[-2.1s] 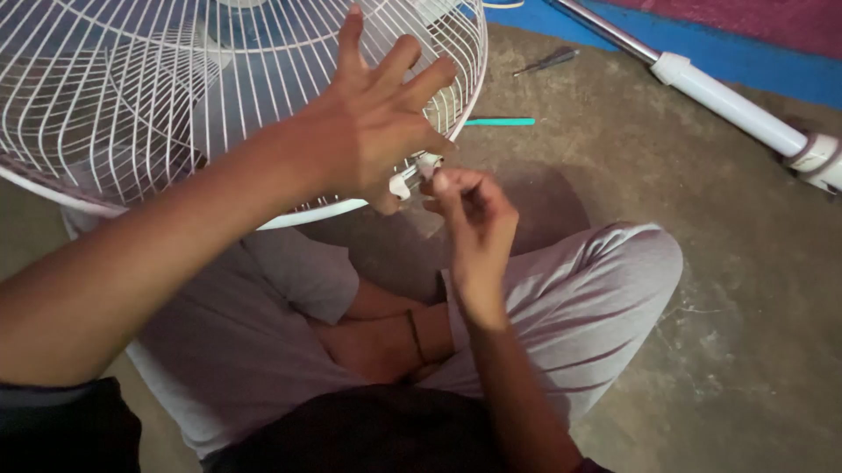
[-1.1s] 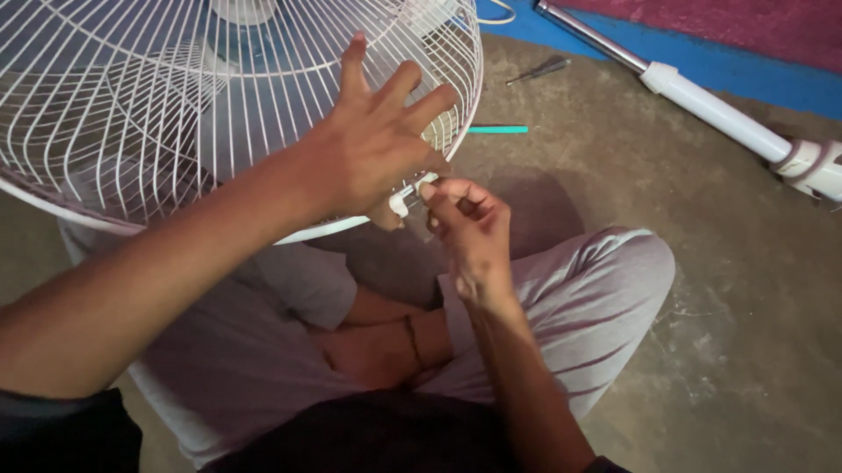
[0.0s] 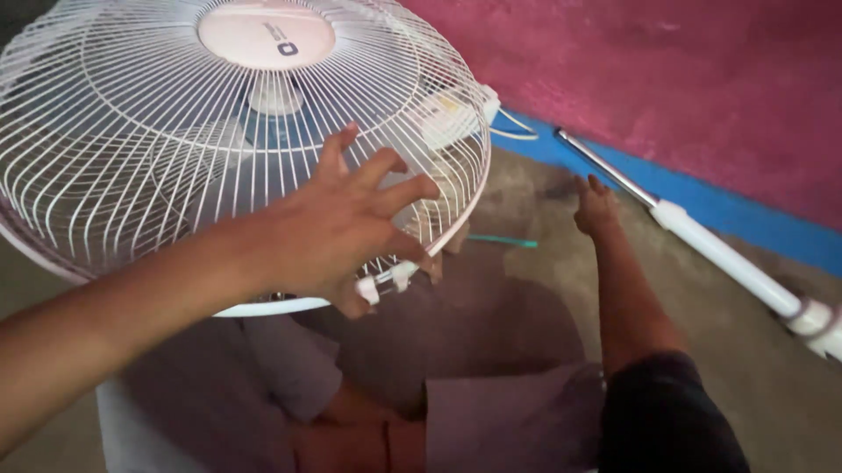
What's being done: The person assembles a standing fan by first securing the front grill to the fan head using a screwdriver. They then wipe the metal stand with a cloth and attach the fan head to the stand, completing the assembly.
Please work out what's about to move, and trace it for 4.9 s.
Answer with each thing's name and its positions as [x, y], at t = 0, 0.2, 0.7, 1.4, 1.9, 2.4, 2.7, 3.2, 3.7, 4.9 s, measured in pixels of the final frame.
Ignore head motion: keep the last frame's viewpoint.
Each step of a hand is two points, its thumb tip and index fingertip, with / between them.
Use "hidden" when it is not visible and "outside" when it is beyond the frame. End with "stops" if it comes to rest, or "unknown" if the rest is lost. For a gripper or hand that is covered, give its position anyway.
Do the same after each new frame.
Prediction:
white fan head with wire grill: [257, 121] [259, 127] [246, 127] [240, 150] [246, 156] [246, 156] [247, 163] stops
dark-handled screwdriver: [555, 192] [555, 192] [534, 215] [513, 281] [514, 280] [514, 277] [505, 283] [510, 284] [517, 284] [521, 288]
left hand: [353, 317]/[433, 270] [350, 327]/[429, 271] [340, 309]/[428, 261] [335, 308]/[437, 252] [338, 313]/[440, 256] [339, 316]/[440, 257] [344, 321]/[443, 266] [336, 318]/[439, 255] [341, 321]/[442, 254] [336, 327]/[444, 261]
right hand: [580, 209]/[577, 173] [574, 200]/[570, 177] [548, 221]/[548, 202] [537, 262]/[534, 238] [535, 257]/[538, 234] [519, 247]/[529, 222] [517, 244]/[517, 233] [526, 239]/[519, 229] [522, 238]/[538, 236] [512, 252]/[516, 225]

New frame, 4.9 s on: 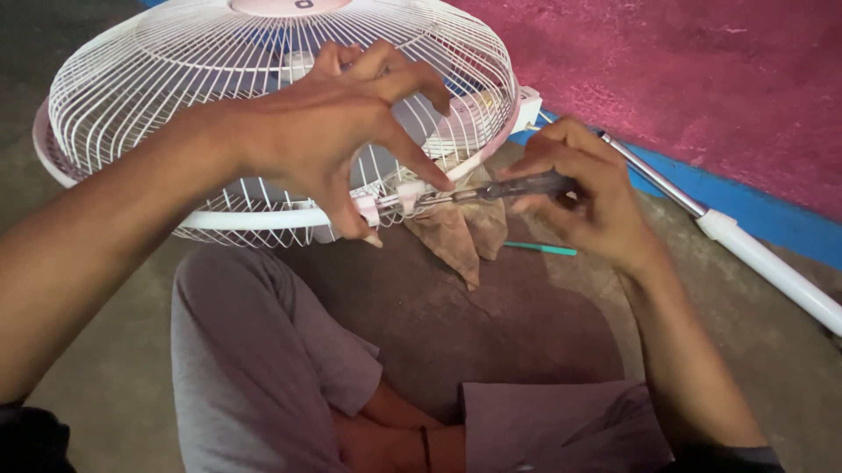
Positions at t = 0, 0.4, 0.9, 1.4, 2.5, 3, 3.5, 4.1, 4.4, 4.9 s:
white fan head with wire grill: [283, 96] [287, 94] [288, 95] [284, 101] [288, 110] [285, 109] [283, 108] [281, 112] [266, 124] [283, 175]
dark-handled screwdriver: [500, 191] [503, 191] [503, 200] [501, 204] [505, 207] [500, 196] [501, 208] [504, 213] [583, 201] [537, 210]
left hand: [351, 248]/[447, 194] [353, 243]/[451, 188] [355, 237]/[450, 185] [355, 245]/[452, 193] [358, 248]/[455, 204] [365, 253]/[453, 205] [365, 252]/[462, 205] [363, 259]/[459, 209] [357, 290]/[452, 241] [427, 351]/[475, 325]
right hand: [514, 198]/[518, 174] [508, 206]/[512, 184] [518, 205]/[516, 197] [503, 216]/[505, 194] [506, 222]/[498, 193] [510, 202]/[503, 185] [521, 217]/[493, 190] [517, 218]/[492, 196] [528, 194]/[537, 181] [515, 212]/[514, 198]

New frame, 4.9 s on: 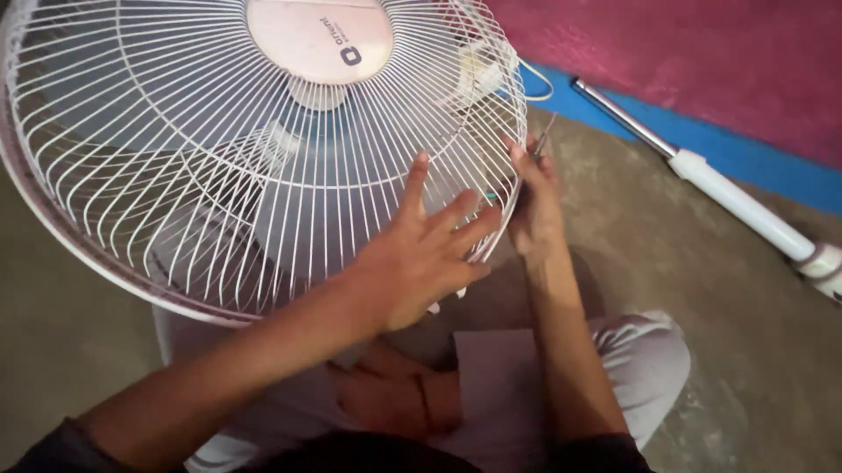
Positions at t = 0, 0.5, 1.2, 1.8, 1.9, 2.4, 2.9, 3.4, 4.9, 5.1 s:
white fan head with wire grill: [283, 121] [280, 132] [276, 129] [280, 135] [282, 136] [279, 141] [337, 101] [363, 94] [379, 110] [375, 107]
dark-handled screwdriver: [538, 150] [533, 162] [541, 155] [538, 149] [539, 152] [549, 170] [558, 186] [555, 196] [564, 191] [564, 185]
left hand: [446, 289]/[493, 261] [442, 347]/[494, 247] outside/[26, 115] outside outside outside/[11, 111] [84, 24]/outside outside outside/[182, 9] outside
right hand: [518, 153]/[514, 140] [514, 163]/[519, 148] [538, 158]/[516, 162] [527, 154]/[507, 149] [526, 158]/[507, 150] [530, 153]/[507, 157] [553, 188]/[532, 182] [550, 194]/[535, 179] [555, 180]/[550, 179] [556, 179]/[549, 173]

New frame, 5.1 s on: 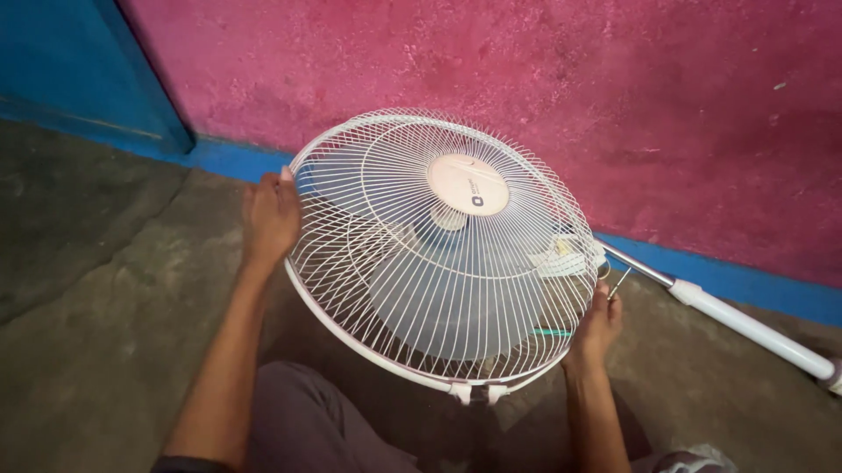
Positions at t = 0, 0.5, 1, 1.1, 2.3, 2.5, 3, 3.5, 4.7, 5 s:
white fan head with wire grill: [442, 246] [443, 244] [442, 244] [436, 242] [420, 214] [415, 210] [415, 209] [413, 212] [410, 223] [411, 222]
dark-handled screwdriver: [612, 294] [610, 296] [610, 294] [605, 296] [609, 310] [596, 314] [590, 314] [578, 321] [564, 325] [564, 325]
left hand: [288, 172]/[285, 181] [290, 169]/[294, 182] [282, 173]/[290, 169] [272, 190]/[283, 177] [449, 359]/[474, 337] [444, 344]/[473, 328] [444, 337]/[473, 319] [442, 330]/[474, 318] [452, 339]/[482, 326] [453, 344]/[481, 329]
right hand: [603, 289]/[594, 285] [600, 284]/[592, 282] [596, 287]/[594, 282] [592, 287]/[593, 281] [585, 302]/[605, 294] [569, 306]/[589, 298] [569, 307]/[580, 301] [557, 316]/[569, 305] [485, 362]/[560, 296] [488, 365]/[557, 296]

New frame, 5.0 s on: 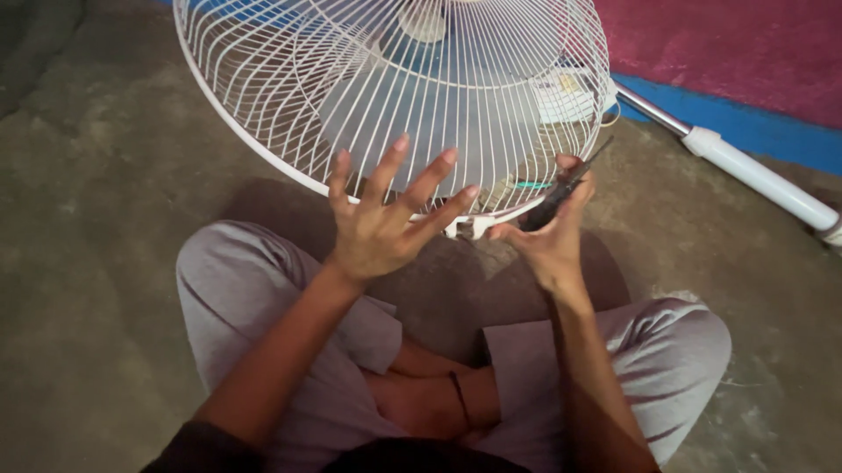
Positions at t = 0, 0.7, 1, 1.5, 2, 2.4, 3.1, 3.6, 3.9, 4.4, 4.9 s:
dark-handled screwdriver: [566, 188] [568, 175] [564, 175] [564, 180] [514, 249] [516, 247] [527, 230] [527, 231] [525, 227] stops
left hand: [445, 204]/[476, 184] [461, 202]/[467, 177] [470, 223]/[477, 180] [466, 207]/[478, 193] [462, 201]/[476, 194] [462, 200]/[473, 195] [460, 202]/[475, 196] [456, 198]/[473, 198] [446, 197]/[471, 199] [451, 200]/[472, 196] [456, 214]/[469, 198]
right hand: [481, 231]/[561, 158] [490, 219]/[556, 151] [489, 217]/[553, 151] [484, 217]/[554, 156] [511, 265]/[505, 226] [518, 262]/[505, 223] [535, 236]/[515, 220] [526, 237]/[513, 219] [532, 235]/[516, 222] [527, 234]/[510, 217] [529, 240]/[506, 215]

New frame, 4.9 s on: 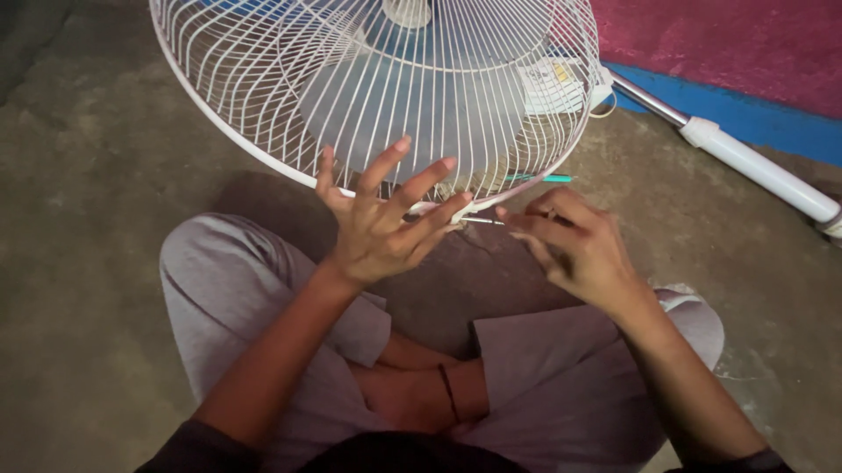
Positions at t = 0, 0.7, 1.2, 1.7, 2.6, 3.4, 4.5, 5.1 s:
left hand: [455, 214]/[468, 198] [452, 214]/[462, 202] [447, 212]/[457, 200] [448, 212]/[460, 202] [444, 206]/[456, 201] [456, 217]/[447, 211] [453, 217]/[444, 203] [454, 219]/[442, 205]
right hand: [529, 242]/[505, 217] [553, 237]/[507, 217] [520, 248]/[501, 211] [541, 236]/[508, 210] [536, 244]/[501, 213] [515, 243]/[493, 215] [533, 252]/[503, 227] [549, 253]/[504, 216]

